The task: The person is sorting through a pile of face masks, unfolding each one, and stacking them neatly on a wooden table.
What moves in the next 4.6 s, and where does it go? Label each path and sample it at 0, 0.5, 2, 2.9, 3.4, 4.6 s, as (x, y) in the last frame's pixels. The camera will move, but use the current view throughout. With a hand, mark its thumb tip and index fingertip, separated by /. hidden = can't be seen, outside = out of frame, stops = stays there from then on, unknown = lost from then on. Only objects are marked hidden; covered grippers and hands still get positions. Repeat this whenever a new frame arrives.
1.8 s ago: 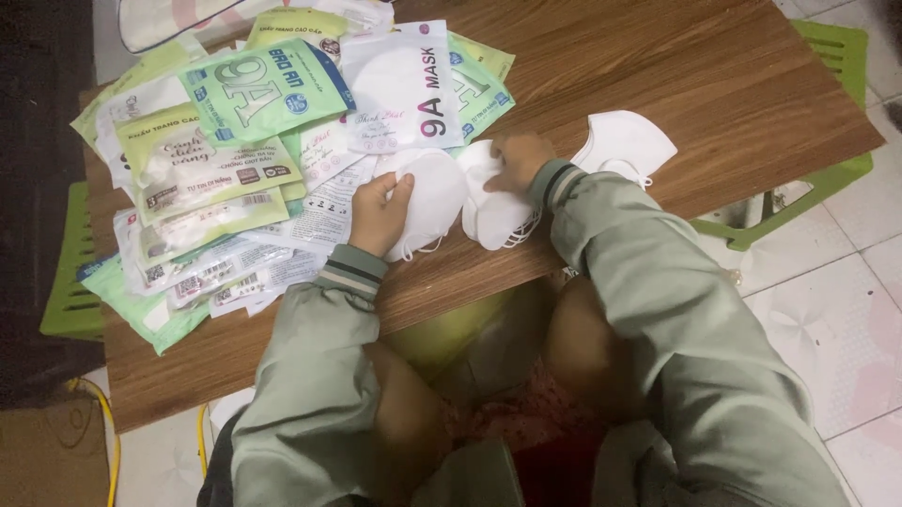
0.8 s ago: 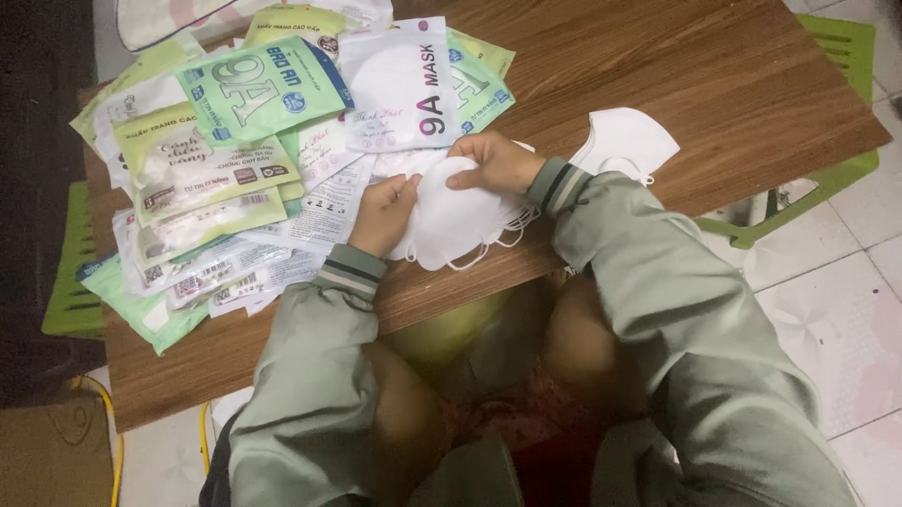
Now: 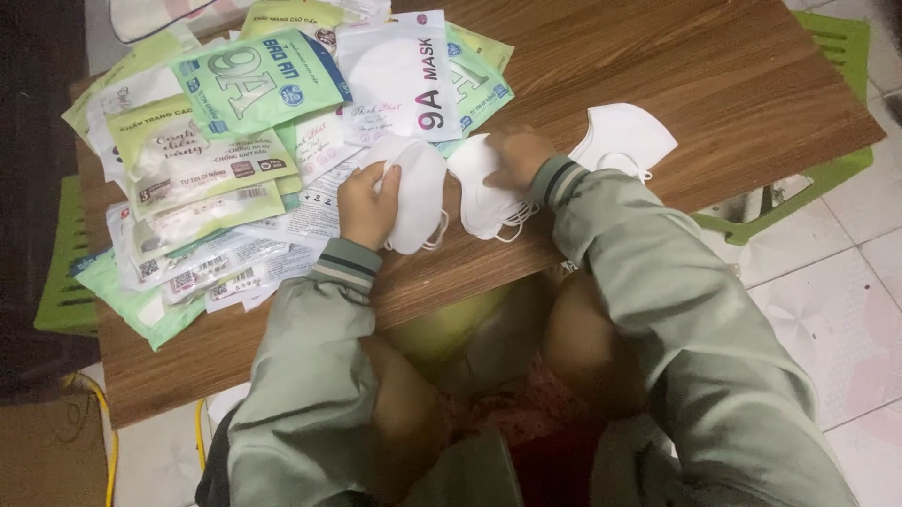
stack of white face masks: (411, 193) (420, 197) (445, 222) (459, 206) (446, 194) (446, 208)
white face mask: (486, 187) (489, 188) (459, 210) hidden hidden hidden
left hand: (394, 167)/(395, 165) (396, 170)/(403, 170) (445, 189)/(442, 186) (427, 195)/(431, 175) (417, 182)/(418, 170) (427, 187)/(421, 188)
right hand: (484, 180)/(487, 142) (484, 182)/(493, 123) (488, 172)/(484, 168) (474, 30)/outside outside (488, 168)/(496, 126)

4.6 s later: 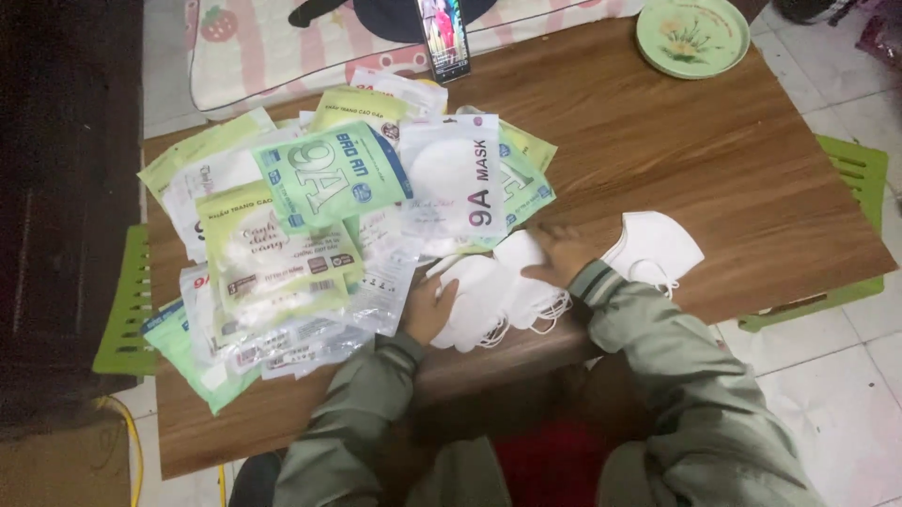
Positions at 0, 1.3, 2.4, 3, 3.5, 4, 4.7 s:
white face mask: hidden hidden hidden (527, 266) (524, 268) (513, 283) hidden
left hand: (457, 280)/(451, 275) (455, 288)/(458, 295) (456, 291)/(460, 291) (466, 293)/(466, 279) (461, 291)/(464, 281) (459, 284)/(465, 279) (458, 292)/(457, 288)
right hand: (516, 272)/(525, 228) (461, 216)/(462, 204) (438, 102)/(434, 88) (525, 266)/(534, 225) (537, 247)/(537, 236) (532, 254)/(530, 244) (521, 266)/(533, 231)

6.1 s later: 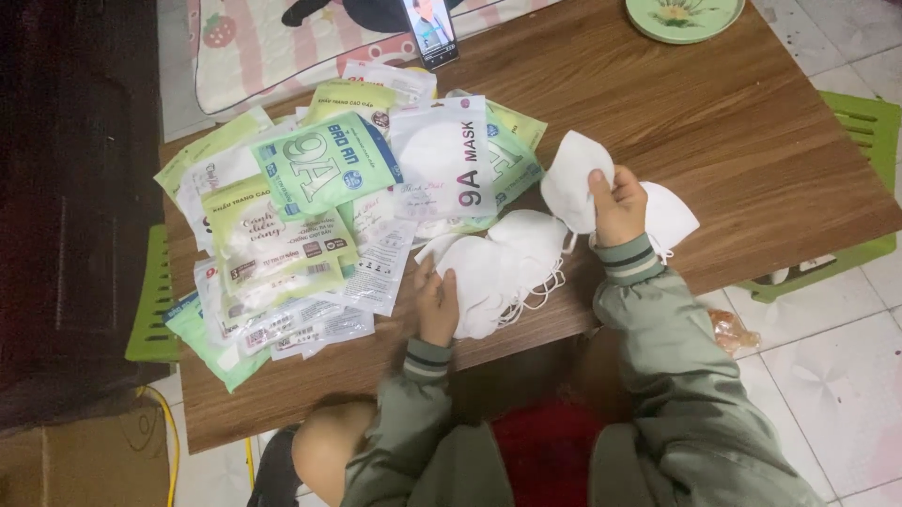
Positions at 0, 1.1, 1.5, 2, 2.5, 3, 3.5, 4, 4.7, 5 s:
stack of white face masks: (474, 282) (435, 285) (427, 290) (426, 292) (427, 293) (419, 297) (437, 306) (432, 308) (425, 305) (425, 305)
white face mask: (575, 180) (537, 239) stops
white face mask: hidden hidden (483, 288) (483, 288) (486, 286) (488, 282) (471, 310) (456, 313) hidden hidden
left hand: (449, 266)/(443, 258) (413, 281)/(414, 271) (403, 285)/(408, 274) (398, 288)/(406, 278) (400, 290)/(408, 280) (394, 295)/(399, 284) (424, 300)/(430, 291) (423, 299)/(429, 291) (399, 297)/(405, 287) (399, 297)/(403, 285)
right hand: (601, 170)/(597, 173) (476, 273)/(482, 230) (477, 272)/(480, 236) (476, 272)/(485, 233) (476, 273)/(490, 241) (490, 245)/(498, 237) (475, 295)/(468, 262) (461, 286)/(462, 253) (475, 279)/(476, 234) (475, 276)/(479, 239)

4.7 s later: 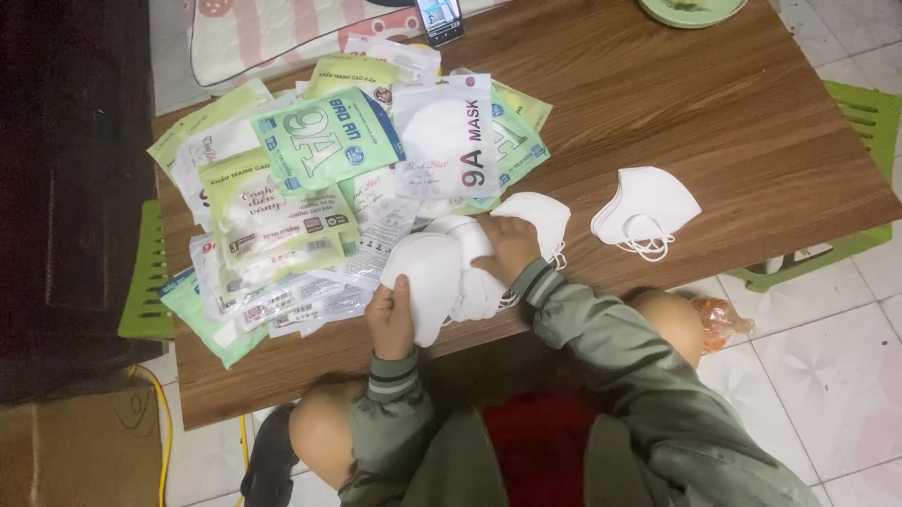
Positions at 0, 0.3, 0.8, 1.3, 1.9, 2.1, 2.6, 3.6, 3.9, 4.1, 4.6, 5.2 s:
stack of white face masks: (424, 284) (423, 284) (410, 276) (446, 291) (427, 287) (426, 287) (420, 284) (425, 289) (423, 288) (422, 288) (417, 286) (426, 289)
white face mask: (479, 275) (478, 271) (491, 249) (467, 300) hidden hidden hidden hidden hidden hidden hidden hidden
white face mask: hidden hidden hidden hidden (479, 275) (478, 273) (488, 252) hidden hidden hidden hidden hidden
white face mask: hidden hidden hidden hidden hidden hidden hidden (480, 277) (482, 273) (482, 269) (488, 246) (448, 301)
left hand: (398, 276)/(403, 266) (397, 276)/(402, 265) (391, 277)/(392, 267) (433, 286)/(439, 278) (403, 279)/(405, 266) (400, 279)/(404, 266) (398, 279)/(401, 267) (395, 278)/(398, 270) (393, 278)/(396, 268) (391, 279)/(393, 270) (389, 279)/(389, 271) (410, 281)/(410, 270)
right hand: (473, 261)/(476, 215) (473, 258)/(479, 221) (510, 210)/(513, 199) (465, 265)/(465, 256) (467, 267)/(477, 214) (472, 266)/(475, 214) (508, 214)/(507, 207) (468, 258)/(472, 214) (478, 242)/(476, 223) (482, 236)/(483, 228) (509, 207)/(508, 199) (454, 255)/(452, 249)

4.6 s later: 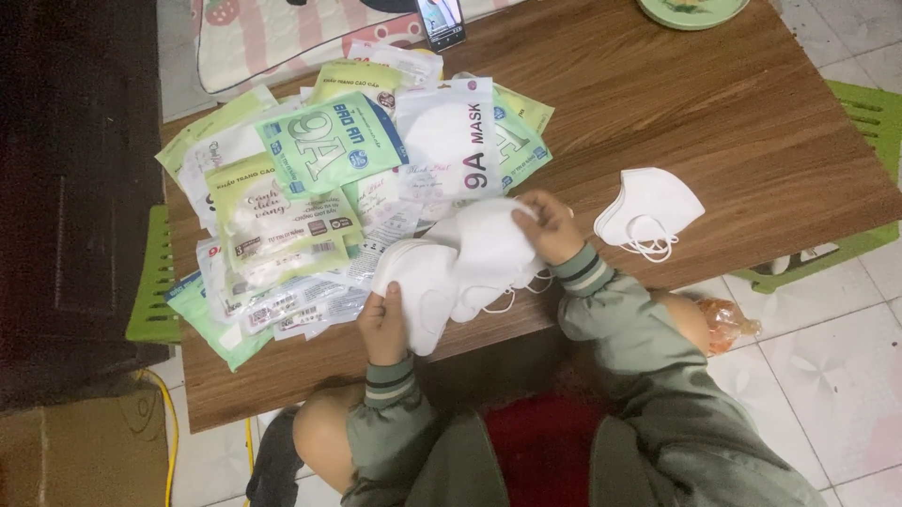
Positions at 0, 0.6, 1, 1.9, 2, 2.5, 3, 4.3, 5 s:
stack of white face masks: (420, 290) (429, 293) (418, 292) (417, 292) (417, 292) (415, 293) (438, 297) (464, 272) (475, 266)
white face mask: (490, 249) (451, 304) hidden hidden hidden hidden hidden hidden hidden
white face mask: hidden hidden (477, 274) (477, 274) (476, 271) (481, 261) (467, 297) hidden hidden
left hand: (392, 283)/(392, 275) (413, 285)/(413, 274) (388, 286)/(385, 275) (386, 285)/(383, 274) (385, 285)/(382, 275) (384, 286)/(379, 275) (428, 286)/(426, 271) (444, 275)/(433, 263) (446, 260)/(441, 252)
right hand: (511, 211)/(510, 202) (457, 259)/(455, 253) (472, 258)/(477, 221) (474, 258)/(480, 232) (474, 257)/(478, 230) (498, 222)/(495, 214) (472, 260)/(470, 246) (396, 30)/outside (494, 215)/(490, 199)

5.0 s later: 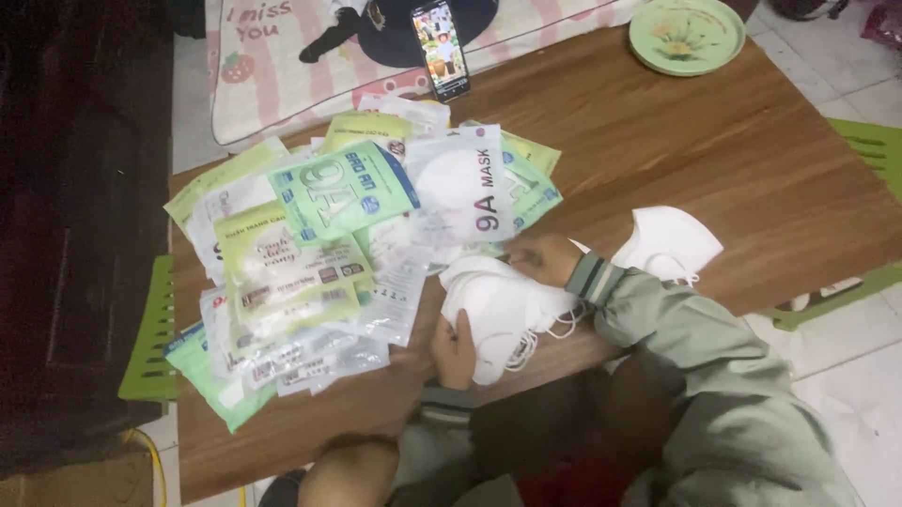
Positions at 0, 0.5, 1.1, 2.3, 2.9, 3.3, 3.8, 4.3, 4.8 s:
stack of white face masks: (490, 317) (462, 323) (481, 346) (418, 357) (464, 349) (465, 341) (459, 343) (467, 350) (467, 350)
white face mask: (547, 299) (524, 300) (489, 336) hidden hidden hidden hidden hidden hidden
white face mask: hidden hidden hidden (496, 306) (506, 314) (512, 252) (533, 302) (513, 344) (524, 322)
left hand: (461, 312)/(455, 303) (429, 325)/(434, 315) (463, 326)/(403, 314) (426, 336)/(424, 325) (421, 334)/(423, 325) (440, 335)/(439, 325) (433, 336)/(436, 324) (446, 340)/(450, 329) (448, 335)/(449, 329)
right hand: (510, 264)/(504, 248) (507, 266)/(504, 252) (477, 301)/(463, 285) (497, 270)/(501, 244) (496, 287)/(487, 256) (534, 227)/(533, 217) (526, 252)/(522, 249) (498, 306)/(492, 302) (508, 281)/(507, 276)

